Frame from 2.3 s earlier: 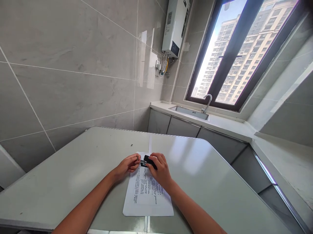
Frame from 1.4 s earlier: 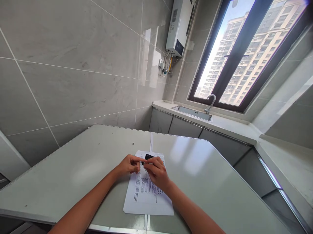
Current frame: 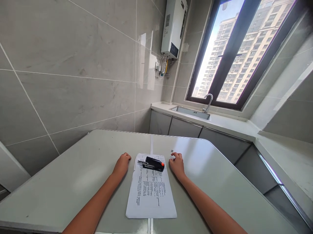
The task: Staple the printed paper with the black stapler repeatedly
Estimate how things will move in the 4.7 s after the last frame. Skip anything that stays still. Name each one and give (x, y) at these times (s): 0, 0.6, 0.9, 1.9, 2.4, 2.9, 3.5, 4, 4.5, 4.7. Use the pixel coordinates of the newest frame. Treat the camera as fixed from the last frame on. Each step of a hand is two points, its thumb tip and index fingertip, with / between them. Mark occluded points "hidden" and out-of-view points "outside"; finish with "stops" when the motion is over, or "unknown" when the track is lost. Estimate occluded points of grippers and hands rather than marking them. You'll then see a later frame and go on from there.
black stapler: (153, 164) (153, 164) (153, 164) (153, 163) (152, 163) (152, 165) (176, 158) (169, 166) stops
left hand: (127, 160)/(132, 161) (127, 159)/(132, 159) (131, 157)/(133, 159) (142, 162)/(143, 161) (139, 162)/(141, 162) (143, 165)/(144, 163) (146, 176)/(150, 167) stops
right hand: (172, 159)/(171, 156) (172, 159)/(171, 157) (172, 159)/(170, 157) (155, 165)/(155, 161) (155, 165)/(154, 161) (155, 167)/(153, 162) (177, 160)/(177, 157) (171, 167)/(164, 159) stops

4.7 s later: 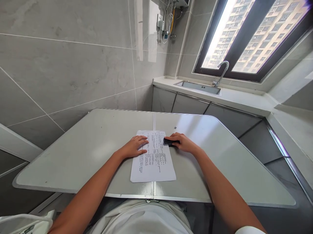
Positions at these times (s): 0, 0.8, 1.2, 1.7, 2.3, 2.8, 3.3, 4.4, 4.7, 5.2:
black stapler: (171, 142) (171, 141) (169, 130) (158, 141) (177, 143) (177, 143) (177, 143) (179, 144) (179, 144) (167, 150)
printed paper: (152, 155) (151, 156) (151, 155) (162, 158) (184, 160) (183, 159) (183, 159) (183, 159) (183, 160) (172, 168)
right hand: (174, 143)/(164, 138) (174, 145)/(165, 136) (171, 135)/(169, 129) (162, 146)/(160, 143) (180, 147)/(181, 146) (180, 147)/(181, 146) (180, 148)/(181, 146) (184, 134)/(182, 139) (175, 135)/(173, 135) (160, 141)/(154, 136)

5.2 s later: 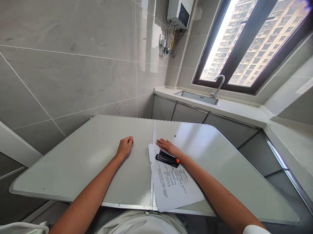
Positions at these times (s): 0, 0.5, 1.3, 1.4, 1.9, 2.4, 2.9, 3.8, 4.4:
black stapler: (168, 159) (157, 163) (131, 153) (131, 153) (131, 153) (131, 153) (131, 153) (145, 155) (154, 153)
printed paper: (173, 177) (160, 182) (128, 169) (128, 169) (128, 169) (128, 169) (127, 167) (142, 167) (154, 167)
small strip of staples: (175, 135) (175, 135) (174, 136) (174, 136) (154, 133) (134, 131) stops
left hand: (132, 137)/(132, 145) (130, 136)/(130, 143) (124, 141)/(126, 140) (124, 141)/(126, 140) (124, 141)/(126, 141) (125, 141)/(127, 140) (123, 139)/(125, 140) (126, 139)/(128, 138) (144, 154)/(147, 148)
right hand: (160, 149)/(155, 144) (146, 154)/(140, 152) (166, 136)/(163, 133) (174, 136)/(173, 133) (152, 133)/(150, 133) (140, 132)/(138, 128) (141, 146)/(142, 140) (158, 147)/(153, 148) (165, 143)/(164, 144)

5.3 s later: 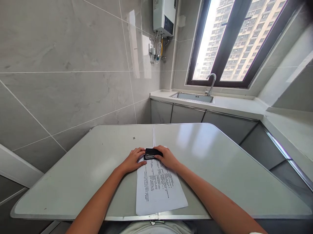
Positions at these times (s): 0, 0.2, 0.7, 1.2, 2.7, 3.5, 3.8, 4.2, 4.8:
left hand: (147, 162)/(148, 155) (146, 160)/(148, 155) (145, 160)/(146, 157) (145, 160)/(145, 157) (134, 144)/(135, 145) (148, 162)/(152, 152) (149, 163)/(153, 153) (142, 150)/(143, 149) (134, 142)/(136, 139)
right hand: (156, 155)/(152, 150) (156, 156)/(154, 149) (160, 152)/(162, 156) (154, 158)/(153, 149) (156, 156)/(155, 151) (149, 160)/(145, 158) (150, 161)/(145, 162) (167, 141)/(165, 143) (175, 143)/(174, 143)

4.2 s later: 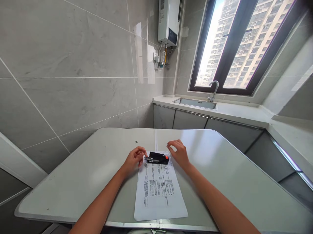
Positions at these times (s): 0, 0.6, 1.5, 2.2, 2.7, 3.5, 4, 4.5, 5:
small strip of staples: (168, 145) (171, 147) (174, 150) (177, 146) stops
left hand: (144, 154)/(146, 153) (137, 146)/(139, 143) (136, 157)/(137, 157) (142, 155)/(143, 156) (143, 156)/(144, 154) (147, 161)/(149, 161) (148, 161)/(149, 161) (147, 162)/(149, 160) (144, 162)/(148, 161)
right hand: (169, 146)/(168, 148) (178, 148)/(177, 149) (173, 150)/(171, 150) (166, 149)/(165, 150) (157, 162)/(155, 155) (157, 164)/(154, 159) (157, 163)/(154, 158) (157, 163)/(155, 158) (158, 162)/(158, 155)

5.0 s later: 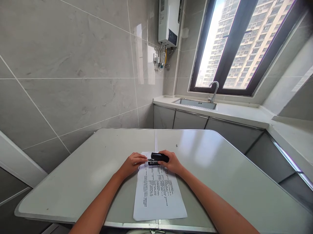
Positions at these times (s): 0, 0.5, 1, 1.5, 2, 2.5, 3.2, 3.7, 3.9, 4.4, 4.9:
black stapler: (158, 159) (155, 167) (178, 151) (176, 160) (174, 159) (172, 159) (170, 161) (169, 161) (168, 163) (175, 160) (164, 148)
printed paper: (158, 186) (158, 186) (158, 181) (157, 178) (155, 178) (151, 179) stops
left hand: (144, 162)/(149, 161) (148, 168)/(146, 163) (151, 172)/(153, 163) (149, 168)/(151, 161) (148, 168)/(150, 162) (154, 176)/(159, 167) (153, 176)/(158, 167) (153, 176)/(158, 167) (153, 176)/(158, 167) (153, 176)/(158, 167) (147, 159)/(151, 159)
right hand: (158, 162)/(158, 156) (155, 170)/(153, 164) (177, 153)/(177, 149) (174, 165)/(168, 158) (171, 162)/(166, 157) (169, 162)/(165, 157) (168, 164)/(163, 158) (169, 164)/(165, 163) (169, 165)/(167, 165) (174, 163)/(169, 159) (167, 151)/(167, 151)

